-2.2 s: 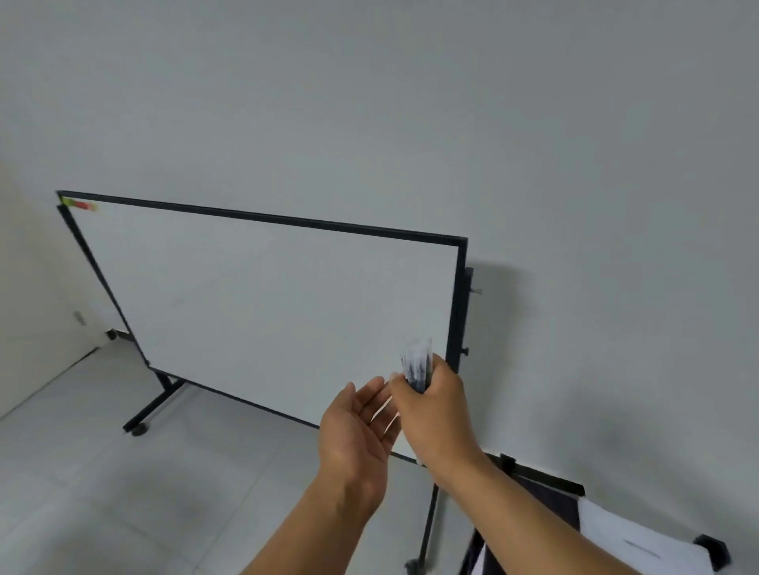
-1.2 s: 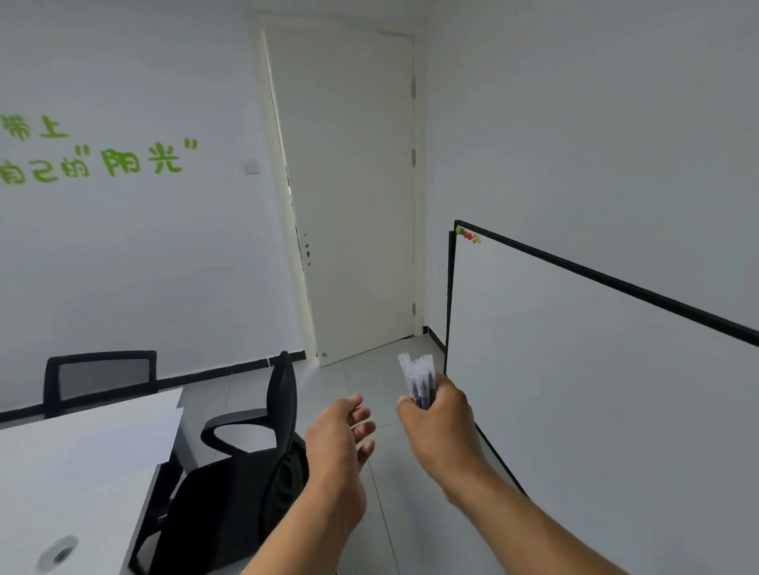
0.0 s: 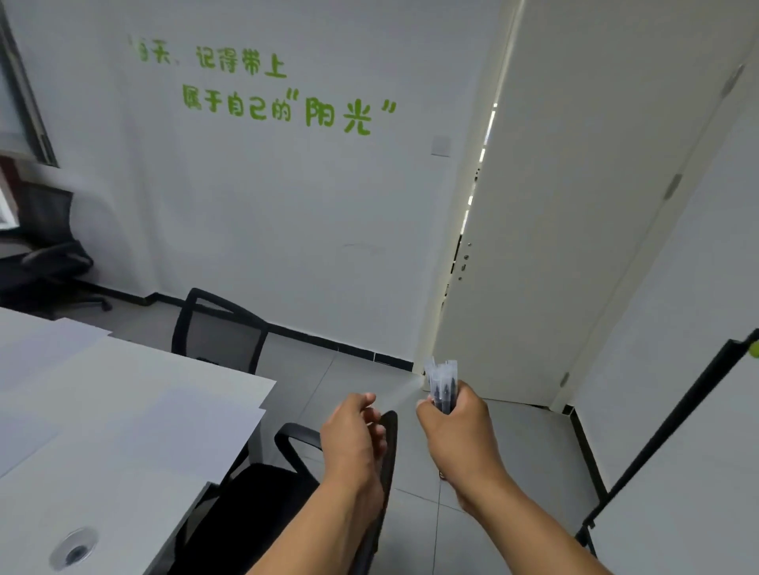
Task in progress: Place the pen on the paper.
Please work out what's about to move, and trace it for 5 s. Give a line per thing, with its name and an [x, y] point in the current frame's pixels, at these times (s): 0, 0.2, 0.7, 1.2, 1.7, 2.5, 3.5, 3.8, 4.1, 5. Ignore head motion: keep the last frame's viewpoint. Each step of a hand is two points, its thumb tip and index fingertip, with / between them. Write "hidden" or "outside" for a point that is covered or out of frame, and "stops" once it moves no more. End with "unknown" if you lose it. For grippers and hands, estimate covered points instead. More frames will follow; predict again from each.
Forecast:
bundle of wrapped pens: [445, 401] [371, 354] [273, 327] [260, 356] [225, 396] [222, 409] [239, 412] stops
left hand: [368, 403]/[379, 404] [304, 376]/[315, 375] [206, 370]/[214, 367] [213, 384]/[218, 379] [174, 424]/[180, 419] [189, 403]/[198, 400] [170, 425]/[175, 430] [167, 430]/[169, 431] [165, 428]/[162, 433] [158, 430]/[158, 436]
right hand: [426, 404]/[430, 410] [356, 360]/[360, 363] [262, 338]/[269, 337] [244, 355]/[252, 358] [206, 401]/[209, 407] [203, 412]/[206, 420] [220, 414]/[224, 419] stops

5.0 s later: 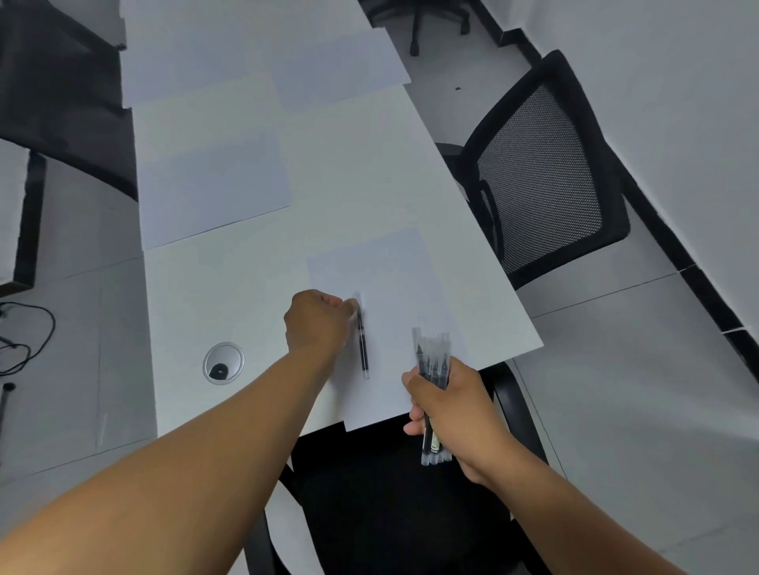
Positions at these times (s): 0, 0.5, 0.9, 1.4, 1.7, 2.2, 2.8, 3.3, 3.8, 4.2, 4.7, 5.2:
bundle of wrapped pens: [434, 394] [407, 410] [253, 468] outside hidden outside outside outside outside [46, 50] [138, 141] [159, 192]
black pen: hidden hidden hidden hidden hidden hidden hidden hidden hidden hidden [160, 130] [206, 175]
left hand: [349, 301]/[343, 313] [293, 328]/[287, 357] [68, 433]/[83, 471] unknown
right hand: [407, 374]/[411, 381] [373, 392]/[375, 401] [184, 458]/[209, 459] unknown

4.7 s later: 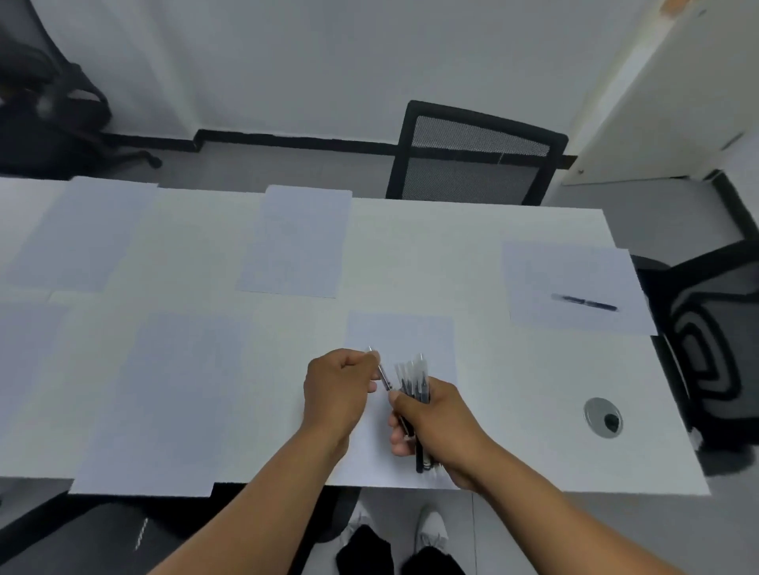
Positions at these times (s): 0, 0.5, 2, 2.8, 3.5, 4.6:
bundle of wrapped pens: [420, 409] [449, 422] [437, 429] outside outside [121, 424]
left hand: [371, 352]/[377, 370] [391, 348]/[388, 363] [352, 386]/[348, 406] outside outside [75, 353]/[79, 369]
right hand: [394, 394]/[391, 403] [430, 403]/[430, 414] [414, 420]/[412, 436] outside outside [106, 396]/[102, 411]

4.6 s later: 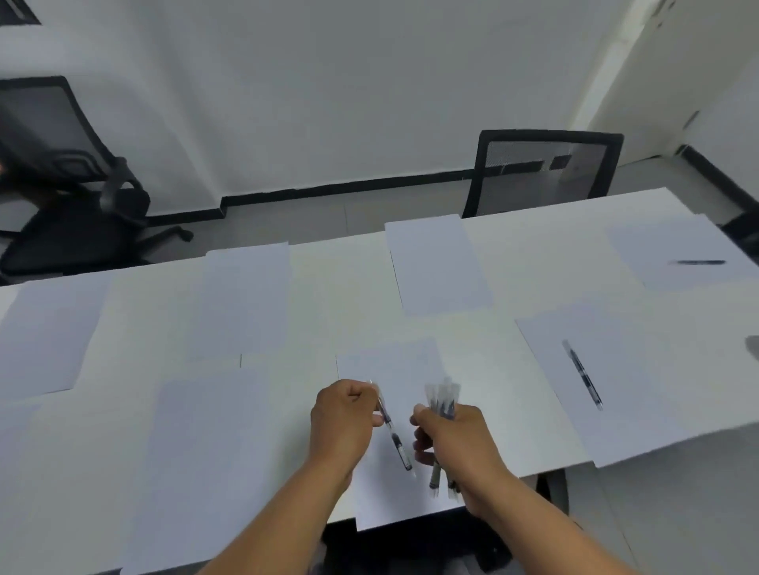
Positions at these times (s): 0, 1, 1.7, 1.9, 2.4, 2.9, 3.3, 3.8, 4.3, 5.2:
bundle of wrapped pens: [444, 432] [436, 431] [437, 431] [441, 432] [468, 431] [419, 488] outside outside outside [218, 427]
black pen: hidden hidden hidden hidden hidden hidden hidden outside outside [167, 462]
left hand: [369, 382]/[379, 395] [376, 390]/[372, 405] [382, 391]/[371, 405] [382, 392]/[371, 405] [408, 383]/[410, 390] [367, 449]/[381, 451] [230, 560]/[251, 569] outside outside [164, 418]/[162, 438]
right hand: [418, 411]/[414, 426] [417, 418]/[420, 436] [417, 417]/[421, 434] [421, 419]/[426, 436] [442, 419]/[445, 431] [388, 486]/[389, 488] outside outside outside [193, 418]/[197, 425]

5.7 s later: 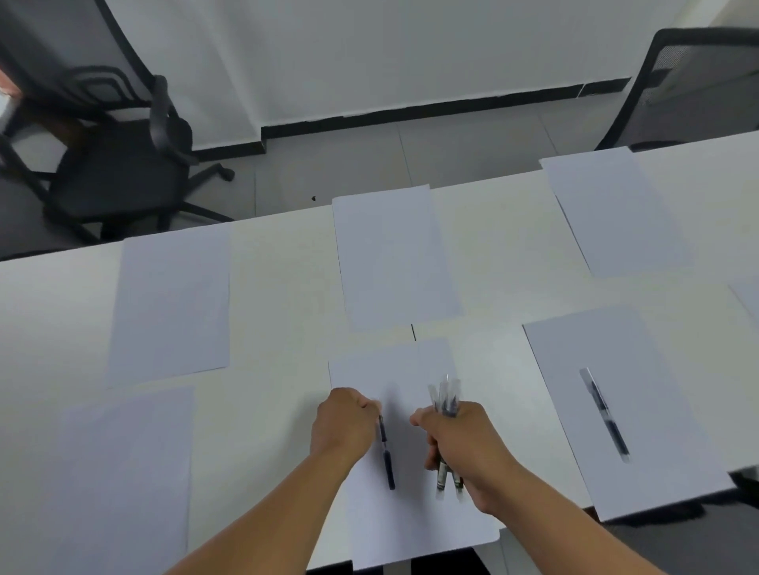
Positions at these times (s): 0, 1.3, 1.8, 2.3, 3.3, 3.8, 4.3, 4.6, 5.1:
bundle of wrapped pens: [447, 429] [460, 437] [393, 526] outside outside [94, 569] [113, 534] [120, 545] [129, 549]
black pen: hidden hidden hidden hidden hidden outside [27, 548] [66, 544] [78, 539]
left hand: [372, 401]/[367, 423] [338, 442]/[340, 474] [266, 518]/[280, 545] outside outside [16, 527]/[38, 537] [38, 505]/outside [71, 490]/[63, 524] [85, 472]/[82, 487]
right hand: [420, 421]/[424, 431] [441, 433]/[429, 432] [359, 511]/[362, 526] outside outside [57, 550]/[52, 572] [82, 516]/[88, 525] [93, 527]/[98, 542] [101, 527]/[108, 543]

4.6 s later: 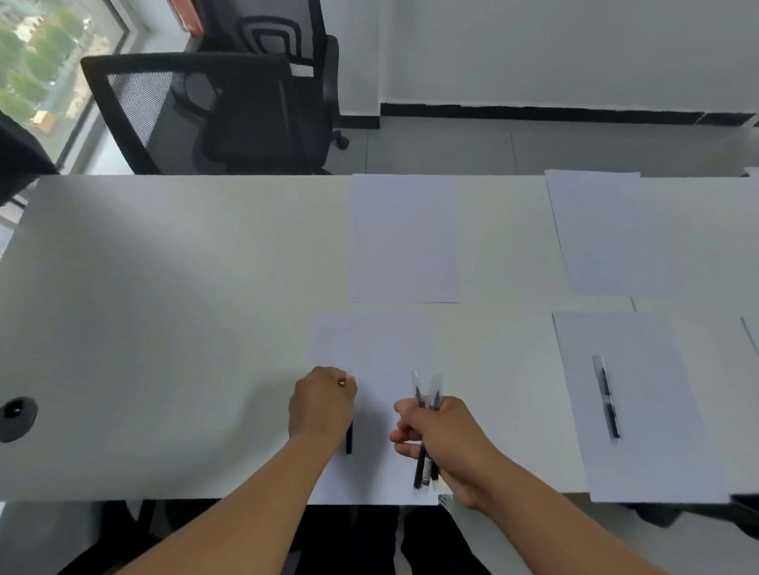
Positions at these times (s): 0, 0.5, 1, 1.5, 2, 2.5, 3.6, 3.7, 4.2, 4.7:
bundle of wrapped pens: [426, 429] [430, 435] [432, 433] [431, 425] [727, 527] hidden hidden hidden hidden hidden
left hand: [342, 381]/[339, 408] [350, 368]/[344, 382] [348, 371]/[344, 391] [344, 361]/[340, 368] [602, 386]/[586, 396] outside unknown
right hand: [402, 410]/[398, 424] [406, 411]/[401, 428] [409, 410]/[403, 424] [404, 405]/[395, 411] [678, 483]/[643, 475] unknown

